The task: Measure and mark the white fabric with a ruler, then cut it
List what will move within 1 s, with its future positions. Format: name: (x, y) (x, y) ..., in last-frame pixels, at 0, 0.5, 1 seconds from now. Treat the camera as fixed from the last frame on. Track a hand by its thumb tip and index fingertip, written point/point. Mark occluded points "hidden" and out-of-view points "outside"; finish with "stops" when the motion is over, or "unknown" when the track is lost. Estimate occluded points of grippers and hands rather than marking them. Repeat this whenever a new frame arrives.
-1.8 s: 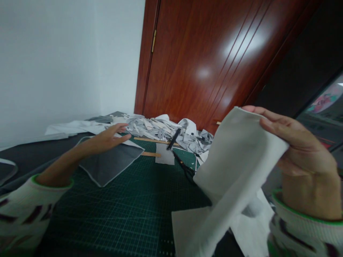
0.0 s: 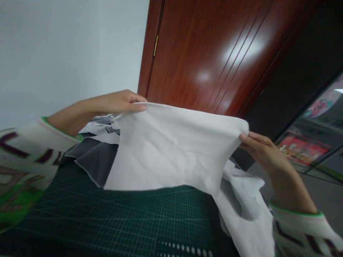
large white fabric sheet: (174, 148) (159, 215) (153, 217)
left hand: (147, 110)/(147, 115) (120, 203)/(126, 193) (139, 190)/(144, 180)
right hand: (239, 135)/(233, 134) (227, 251)/outside (199, 224)/(194, 214)

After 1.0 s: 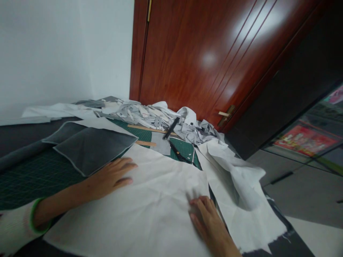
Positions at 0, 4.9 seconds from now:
large white fabric sheet: (145, 207) (149, 217)
left hand: (130, 180)/(136, 169) (120, 166)/(112, 174)
right hand: (193, 214)/(189, 203) (197, 182)/(201, 192)

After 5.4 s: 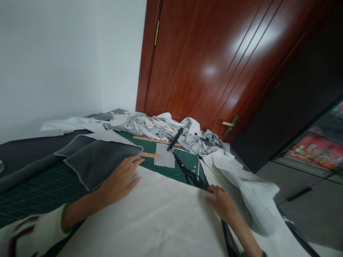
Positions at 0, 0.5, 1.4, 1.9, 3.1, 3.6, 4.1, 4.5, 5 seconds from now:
large white fabric sheet: (155, 221) (159, 214) stops
wooden ruler: (147, 155) (147, 155) (147, 155) (145, 158) (178, 187) (164, 187) (165, 189) stops
left hand: (138, 177)/(143, 162) (146, 213)/(157, 190) (149, 217)/(159, 189) (147, 218)/(157, 188) (143, 192)/(151, 180) (144, 199)/(158, 179) (143, 192)/(155, 181) (144, 191)/(156, 180) (144, 182)/(149, 181)
right hand: (208, 197)/(206, 192) (173, 210)/(171, 189) (165, 169)/(162, 166) (149, 160)/(154, 161) (207, 196)/(213, 214) (195, 203)/(194, 200) (196, 196)/(195, 193) (196, 183)/(195, 179) (201, 177)/(199, 176)

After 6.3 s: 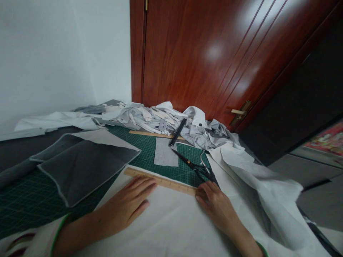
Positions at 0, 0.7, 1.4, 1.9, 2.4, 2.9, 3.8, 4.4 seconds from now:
black scissors: (194, 166) (194, 166) (194, 166) (194, 166) (194, 166) (194, 166) (194, 166) (182, 159)
small light gray fabric rectangle: (166, 152) (166, 152) (166, 152) (166, 152) (166, 152) (166, 152) (151, 144) (153, 146)
right hand: (200, 195)/(198, 195) (201, 200)/(197, 202) (198, 195)/(195, 200) (194, 199)/(191, 195) (194, 195)/(191, 194) (199, 181)/(196, 180) (156, 151)/(153, 150) (184, 164)/(179, 161)

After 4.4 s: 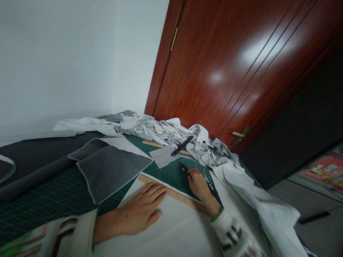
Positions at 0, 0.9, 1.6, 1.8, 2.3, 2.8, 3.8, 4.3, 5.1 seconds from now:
black scissors: (189, 172) hidden (200, 180) stops
small pink tailor's chalk: hidden (182, 169) (181, 181) (186, 195) hidden hidden hidden hidden hidden
right hand: (191, 177)/(186, 174) (181, 169)/(182, 169) (179, 179)/(180, 181) (185, 196)/(185, 196) (206, 212)/(203, 208) (207, 212)/(204, 209) (210, 211)/(206, 210) (214, 214)/(212, 212) (215, 215)/(212, 213)

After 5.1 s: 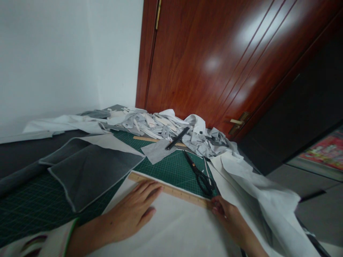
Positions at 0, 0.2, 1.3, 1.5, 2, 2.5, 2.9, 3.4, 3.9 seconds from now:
small pink tailor's chalk: hidden hidden hidden hidden hidden (207, 199) (161, 172) (141, 172) (140, 173)
left hand: (150, 207)/(164, 192) (150, 207)/(164, 191) (152, 210)/(161, 190) (151, 210)/(161, 190) (150, 211)/(161, 191) (150, 211)/(160, 192) (149, 212)/(160, 191) stops
right hand: (213, 208)/(210, 206) (213, 208)/(211, 206) (213, 208)/(210, 206) (213, 207)/(211, 206) (213, 208)/(212, 208) (202, 199)/(205, 204) (157, 174)/(163, 173) (138, 172)/(140, 171) (138, 173)/(138, 174)

